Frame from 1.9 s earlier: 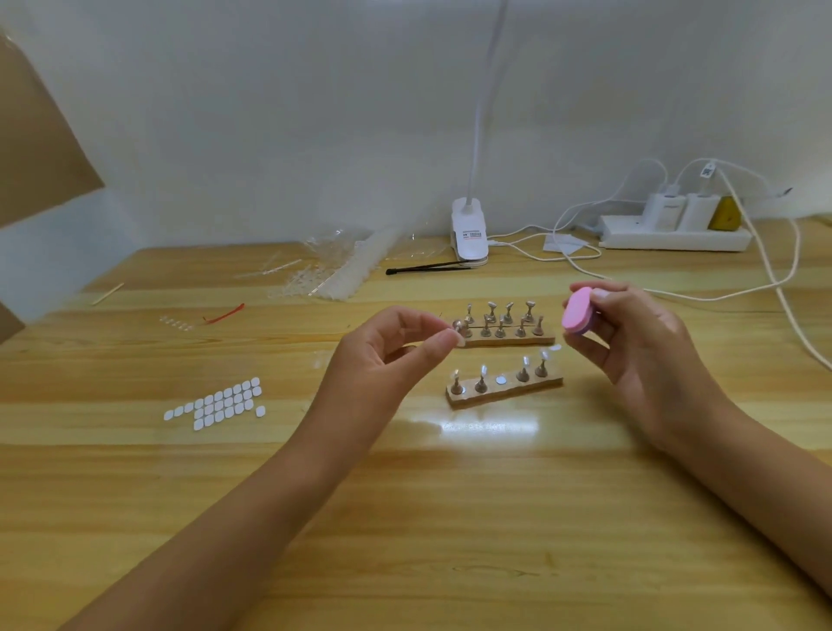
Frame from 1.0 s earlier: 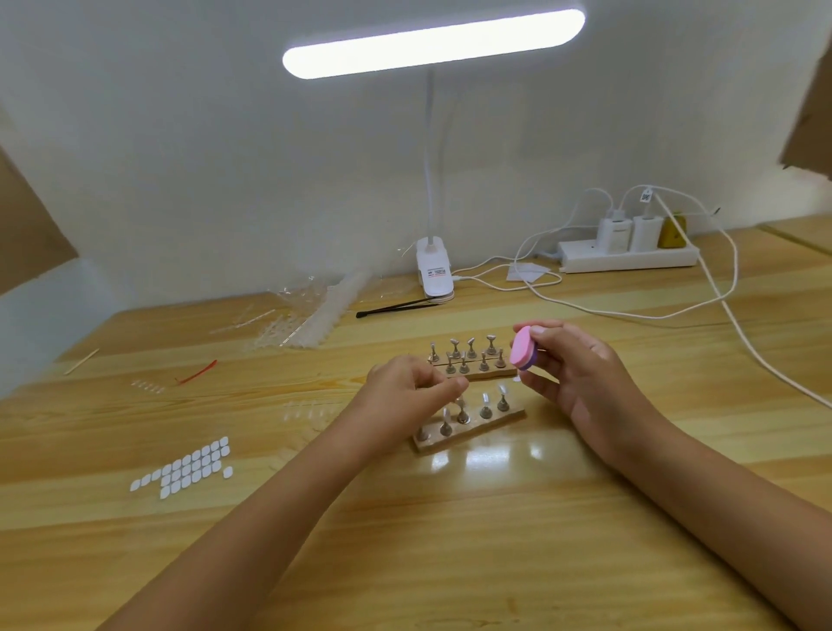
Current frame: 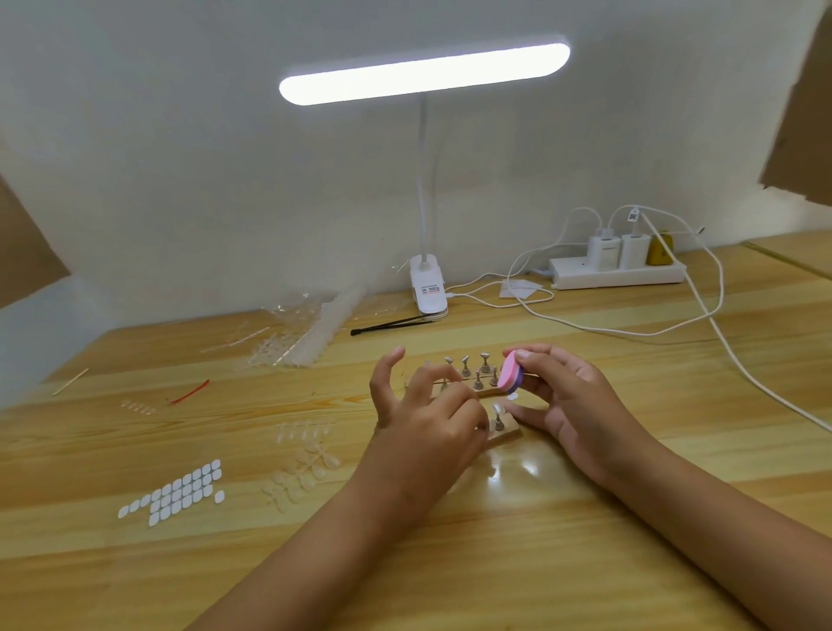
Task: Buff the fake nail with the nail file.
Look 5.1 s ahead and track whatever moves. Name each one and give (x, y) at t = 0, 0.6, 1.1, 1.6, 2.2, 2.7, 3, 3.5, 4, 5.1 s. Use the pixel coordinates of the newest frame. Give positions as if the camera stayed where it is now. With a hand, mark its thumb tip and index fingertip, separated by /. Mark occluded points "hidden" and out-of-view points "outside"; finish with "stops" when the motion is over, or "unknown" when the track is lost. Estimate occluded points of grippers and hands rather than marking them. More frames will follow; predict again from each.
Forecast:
pink and purple nail buffer: (511, 372) (506, 377) (464, 396) (420, 449) (409, 468) (415, 460) (422, 450) (425, 439) (426, 439) (422, 461)
metal nail stand with fake nail: (427, 408) (359, 388) (368, 406) (403, 432) (407, 441) (407, 438) (410, 432) (408, 434) (409, 432) (412, 442)
left hand: (485, 423)/(470, 433) (369, 400)/(376, 393) (366, 410)/(382, 402) (403, 446)/(414, 419) (405, 447)/(420, 432) (407, 448)/(420, 427) (411, 447)/(427, 417) (410, 446)/(427, 419) (409, 445)/(427, 416) (413, 453)/(429, 428)
right hand: (513, 354)/(502, 350) (517, 361)/(502, 355) (477, 390)/(463, 363) (423, 443)/(424, 421) (422, 453)/(414, 429) (430, 451)/(414, 426) (429, 444)/(423, 418) (437, 440)/(437, 423) (441, 439)/(442, 418) (434, 453)/(431, 433)

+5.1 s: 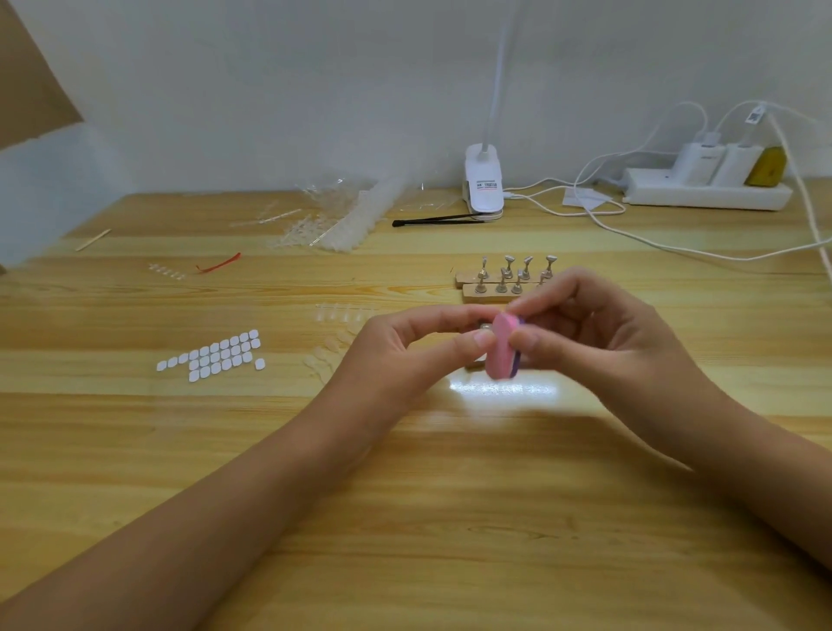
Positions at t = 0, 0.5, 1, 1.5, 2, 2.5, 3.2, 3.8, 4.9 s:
pink and purple nail buffer: (503, 345) (496, 376) (492, 355) (491, 341) (494, 340) (496, 339) (516, 322) (516, 340) (504, 512)
metal nail stand with fake nail: (484, 328) (483, 331) (484, 322) (481, 320) (479, 317) (476, 315) (496, 330) (497, 339) (550, 314)
left hand: (489, 337)/(504, 316) (488, 337)/(501, 317) (481, 335)/(494, 313) (486, 325)/(490, 314) (486, 324)/(487, 313) (492, 325)/(486, 312) (494, 337)/(503, 319) (504, 349)/(506, 332) (559, 296)/(544, 309)
right hand: (523, 337)/(514, 318) (511, 356)/(502, 339) (513, 343)/(507, 325) (518, 331)/(512, 306) (515, 331)/(514, 308) (522, 329)/(512, 313) (538, 313)/(518, 295) (530, 325)/(512, 313) (484, 470)/(451, 451)

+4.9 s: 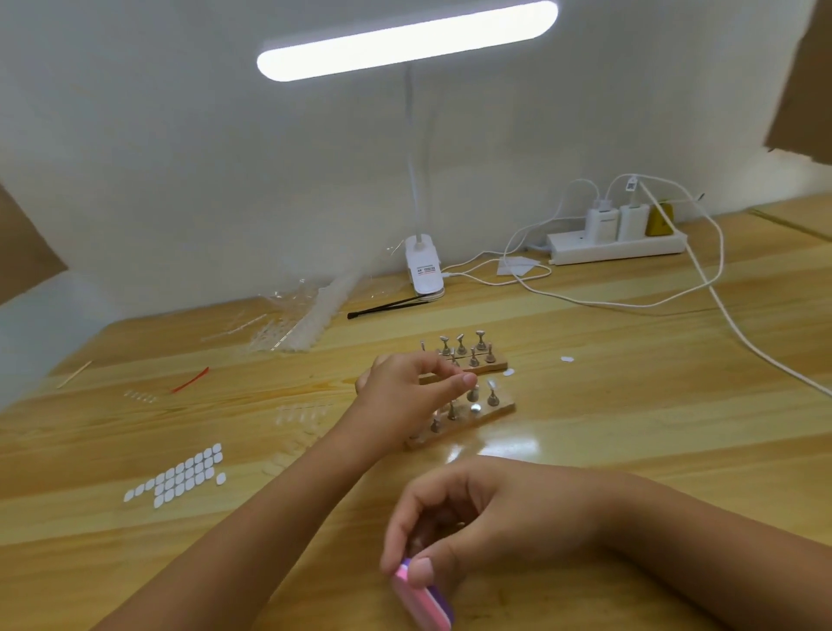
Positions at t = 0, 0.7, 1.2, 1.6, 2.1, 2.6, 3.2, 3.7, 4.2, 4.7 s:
pink and purple nail buffer: (422, 600) (424, 597) (427, 599) (425, 593) (416, 473) (425, 407) (409, 434) (409, 423) (416, 406) (413, 427)
metal nail stand with fake nail: (493, 394) (493, 394) (495, 395) (437, 386) (343, 373) (382, 402) (388, 411) (393, 418) (399, 427) hidden
left hand: (477, 372)/(467, 387) (507, 401)/(490, 372) (502, 396)/(494, 380) (500, 395)/(487, 394) (367, 380)/(365, 372) (382, 410)/(395, 388) (395, 421)/(417, 405) (388, 410)/(411, 405) (392, 413)/(413, 413) (396, 414)/(415, 401)
right hand: (404, 560)/(372, 547) (402, 553)/(371, 542) (405, 558)/(375, 548) (402, 559)/(371, 548) (420, 447)/(389, 436) (440, 394)/(423, 376) (421, 427)/(404, 404) (423, 419)/(414, 400) (430, 407)/(426, 388) (426, 418)/(420, 398)

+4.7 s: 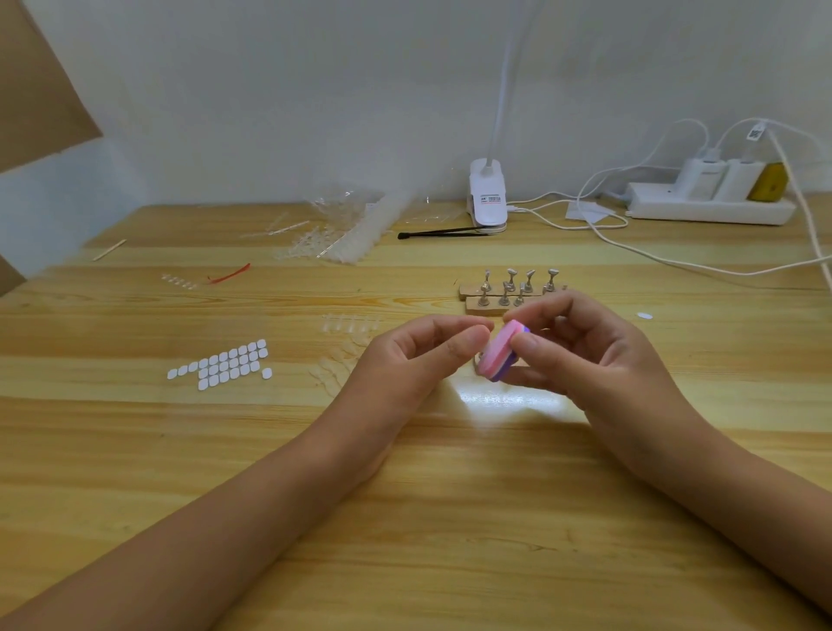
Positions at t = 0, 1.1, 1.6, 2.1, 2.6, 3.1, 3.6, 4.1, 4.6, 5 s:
pink and purple nail buffer: (502, 350) (509, 347) (509, 352) (510, 350) (510, 345) (503, 356) (502, 359) (503, 358) (505, 362) (516, 336)
left hand: (485, 333)/(496, 326) (490, 344)/(490, 337) (484, 352)/(491, 340) (492, 354)/(485, 357) (487, 357)/(483, 360) (488, 355)/(482, 359) (491, 359)/(483, 362) (488, 358)/(480, 359) (488, 361)/(493, 350) (484, 361)/(495, 347)

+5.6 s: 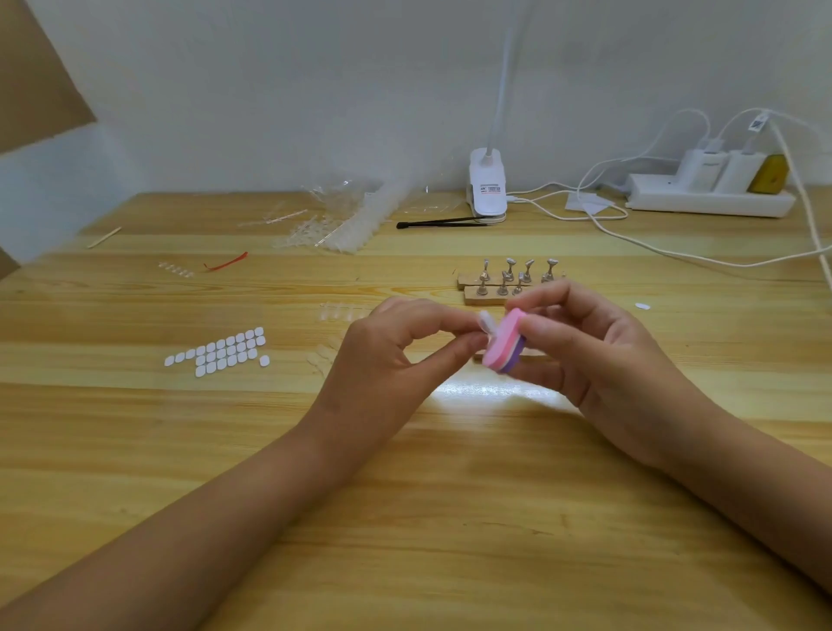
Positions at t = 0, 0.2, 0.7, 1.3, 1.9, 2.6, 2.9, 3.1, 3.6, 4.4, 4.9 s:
pink and purple nail buffer: (506, 341) (510, 327) (511, 330) (525, 336) (507, 348) (504, 333) (490, 353) (510, 322) (505, 330) (495, 349) (496, 348)
left hand: (484, 339)/(493, 321) (482, 339)/(485, 330) (482, 340)/(484, 338) (479, 339)/(485, 334) (474, 332)/(482, 314) (479, 338)/(477, 332) (478, 335)/(475, 329) (475, 331)/(469, 326) (477, 333)/(473, 328) stops
right hand: (526, 329)/(509, 312) (528, 319)/(516, 305) (525, 320)/(518, 311) (533, 316)/(526, 320) (523, 325)/(500, 312) (528, 324)/(515, 312) (510, 332)/(504, 324) (530, 313)/(520, 304) (523, 320)/(512, 309) (519, 329)/(508, 320) (521, 330)/(506, 321)

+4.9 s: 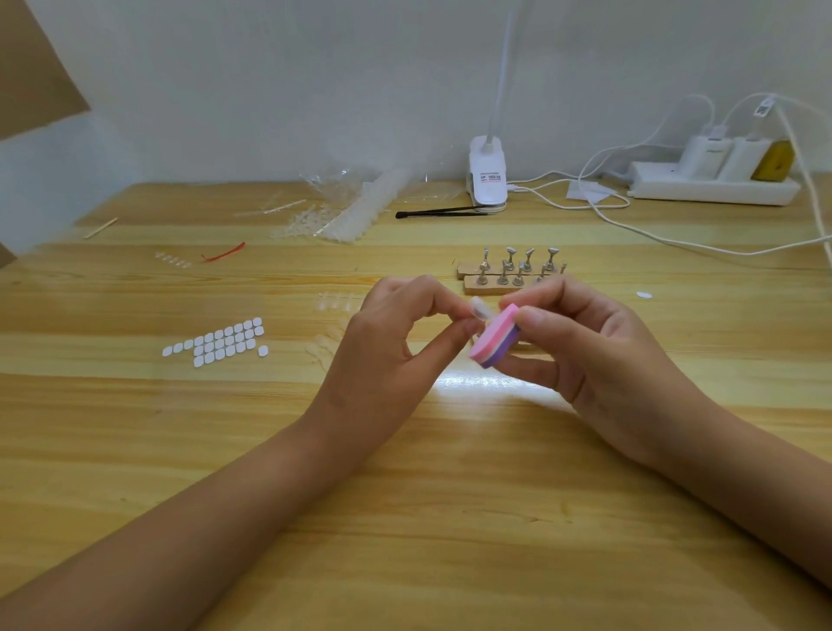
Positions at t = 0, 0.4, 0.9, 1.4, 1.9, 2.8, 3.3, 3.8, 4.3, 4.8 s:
pink and purple nail buffer: (497, 336) (507, 318) (508, 316) (511, 315) (508, 314) (494, 339) (491, 334) (492, 331) (493, 324) (492, 323)
right hand: (522, 318)/(507, 309) (525, 310)/(513, 302) (526, 304)/(520, 300) (531, 306)/(516, 296) (531, 303)/(521, 294) (517, 318)/(507, 308) (520, 316)/(506, 308) (513, 314)/(506, 308) (522, 315)/(511, 308) (514, 313)/(520, 308)

